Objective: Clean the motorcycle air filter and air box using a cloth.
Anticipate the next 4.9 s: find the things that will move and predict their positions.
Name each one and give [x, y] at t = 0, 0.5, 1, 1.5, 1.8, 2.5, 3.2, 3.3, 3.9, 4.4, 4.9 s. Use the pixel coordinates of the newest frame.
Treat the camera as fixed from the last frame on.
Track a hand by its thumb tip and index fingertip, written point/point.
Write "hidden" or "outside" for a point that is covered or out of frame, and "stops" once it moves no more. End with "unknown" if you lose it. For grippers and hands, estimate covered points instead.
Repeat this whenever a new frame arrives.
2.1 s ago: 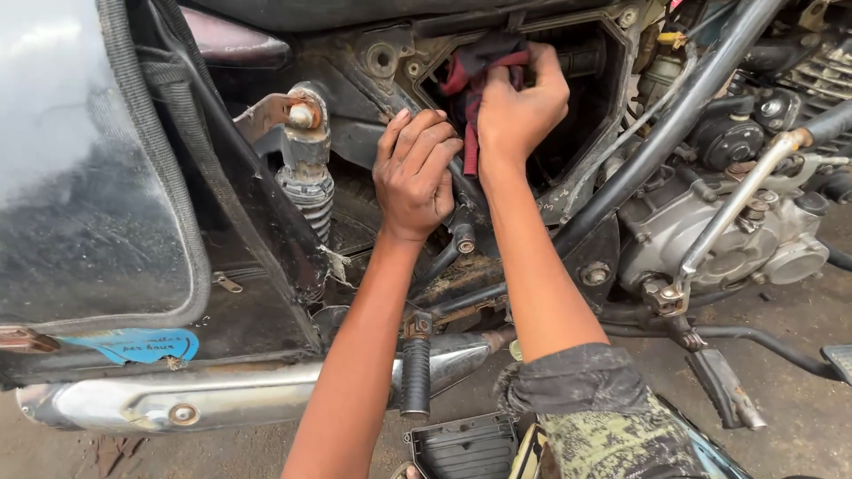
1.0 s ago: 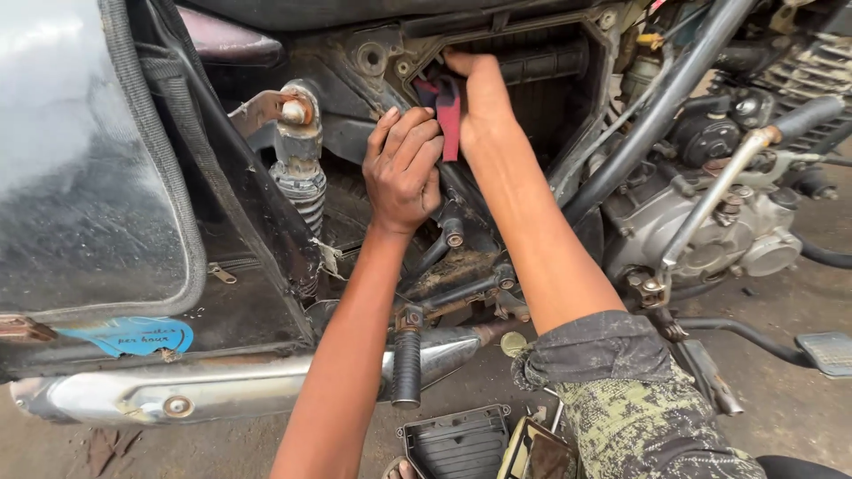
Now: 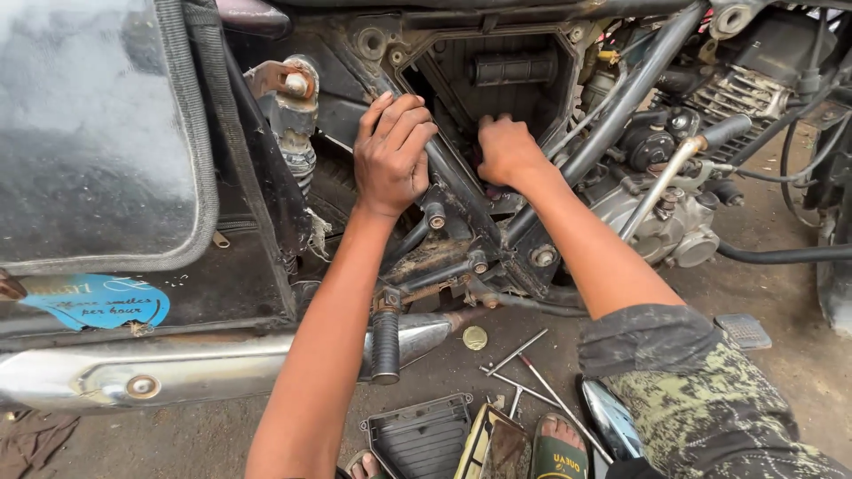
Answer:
red and navy cloth: [493, 190] [503, 181] [515, 171] [508, 178] [504, 183] [507, 156] [490, 185] [488, 180] [488, 174] [429, 103] [452, 137]
left hand: [422, 138]/[432, 129] [425, 143]/[433, 129] [455, 119]/[458, 105] [464, 110]/[462, 97] [467, 111]/[465, 98] [469, 112]/[469, 103] [457, 101]/[462, 92] [453, 100]/[458, 92] [427, 105]/[440, 75] [399, 111]/[402, 78] [382, 104]/[369, 75]
right hand: [488, 166]/[491, 134] [486, 154]/[489, 118] [481, 125]/[484, 113] [491, 182]/[477, 162] [468, 131]/[464, 113] [492, 105]/[487, 92] [496, 180]/[482, 154] [498, 175]/[487, 153] [501, 185]/[478, 164] [437, 102]/[437, 92] [449, 139]/[453, 128]

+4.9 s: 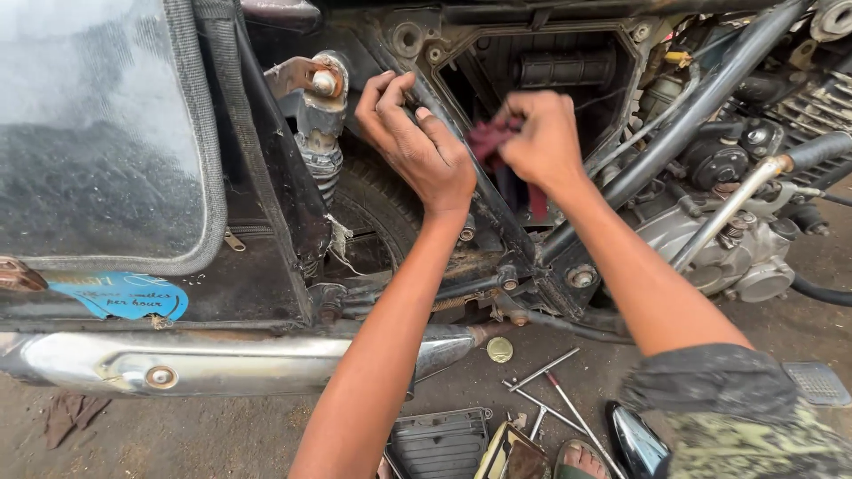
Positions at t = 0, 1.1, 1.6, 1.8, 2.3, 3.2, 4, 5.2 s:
red and navy cloth: [498, 144] [599, 84] [574, 133] [541, 210] [593, 117] [568, 375] [578, 100] [561, 437]
left hand: [421, 109]/[409, 77] [435, 107]/[425, 82] [435, 106]/[426, 81] [445, 105]/[436, 80] [444, 111]/[436, 86] [462, 113]/[457, 84] [473, 114]/[476, 86] [512, 443]/[492, 434]
right hand: [495, 146]/[500, 134] [656, 65]/[650, 49] [597, 153]/[601, 140] [550, 213]/[532, 202] [605, 165]/[601, 117] [570, 386]/[561, 364] [568, 126]/[548, 60] [587, 414]/[598, 409]

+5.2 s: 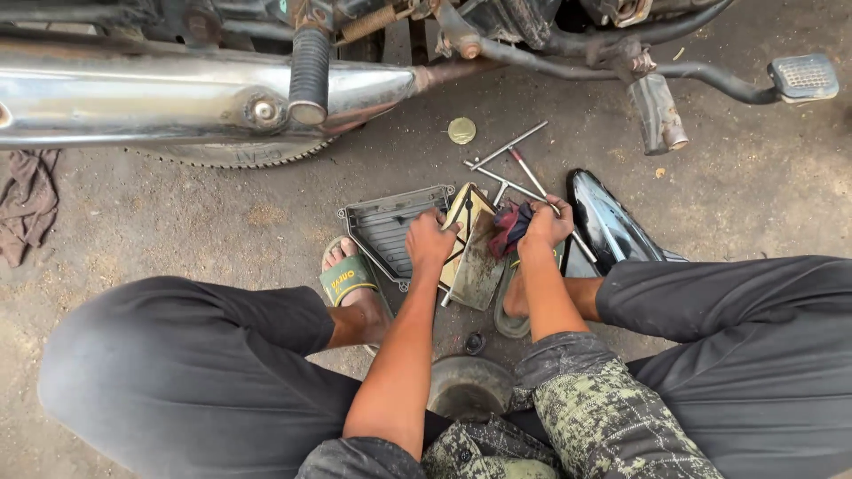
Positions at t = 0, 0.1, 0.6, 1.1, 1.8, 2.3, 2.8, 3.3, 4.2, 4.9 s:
red and navy cloth: [513, 229] [512, 232] [516, 136] [524, 147] [516, 129] [513, 120] [514, 107] [509, 155] [505, 204] [492, 220]
yellow foam air filter with black frame: [466, 239] [468, 234] [452, 206] [457, 214] [477, 233] [468, 234] [465, 242] [464, 233] [505, 207] [512, 253]
left hand: [460, 227]/[442, 224] [465, 215]/[447, 205] [427, 188]/[423, 161] [423, 188]/[421, 126] [406, 191]/[431, 127] [414, 179]/[434, 115] [408, 195]/[451, 118] [418, 198]/[460, 119] [373, 187]/[460, 114] [359, 181]/[455, 116]
right hand: [537, 205]/[547, 197] [536, 207]/[541, 199] [493, 134]/[502, 118] [505, 116]/[525, 93] [522, 106]/[520, 75] [496, 112]/[502, 92] [497, 126]/[504, 96] [477, 152]/[485, 146] [441, 204]/[444, 198] [456, 208]/[454, 191]

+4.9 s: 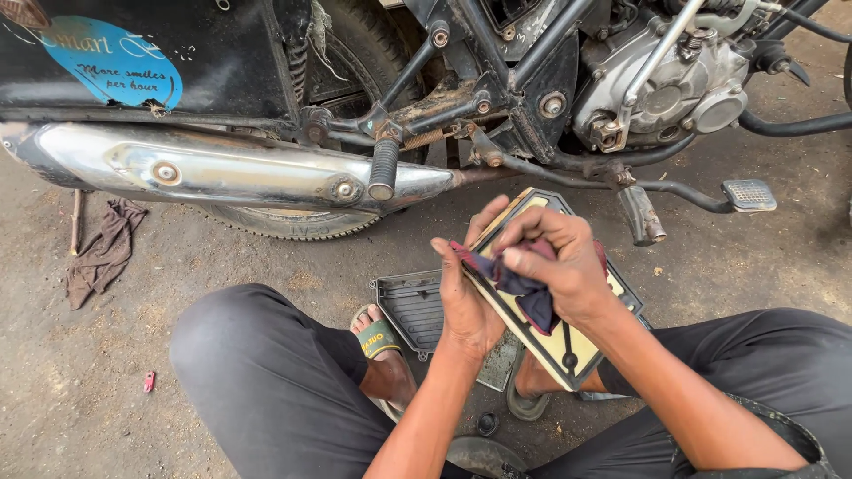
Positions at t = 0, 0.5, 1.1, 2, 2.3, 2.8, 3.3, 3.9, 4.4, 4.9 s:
red and navy cloth: [527, 277] [547, 243] [542, 279] [525, 302] [525, 303] [516, 308] [526, 308] [541, 314] [528, 310] [491, 334]
yellow foam air filter with black frame: [552, 290] [547, 293] [536, 290] [525, 277] [521, 276] [523, 281] [533, 286] [546, 312] [541, 296] [513, 275]
left hand: [431, 240]/[500, 203] [443, 233]/[508, 203] [440, 235]/[506, 200] [465, 237]/[507, 198] [467, 237]/[510, 190] [473, 236]/[516, 198] [473, 232]/[519, 199] [474, 231]/[523, 201] [466, 227]/[523, 201] [446, 218]/[507, 197]
right hand: [500, 266]/[500, 253] [501, 266]/[538, 205] [524, 225]/[556, 207] [503, 253]/[502, 235] [513, 245]/[511, 231] [492, 270]/[498, 262] [501, 259]/[505, 249] [520, 275]/[519, 258] [514, 294]/[501, 260] [496, 327]/[479, 313]

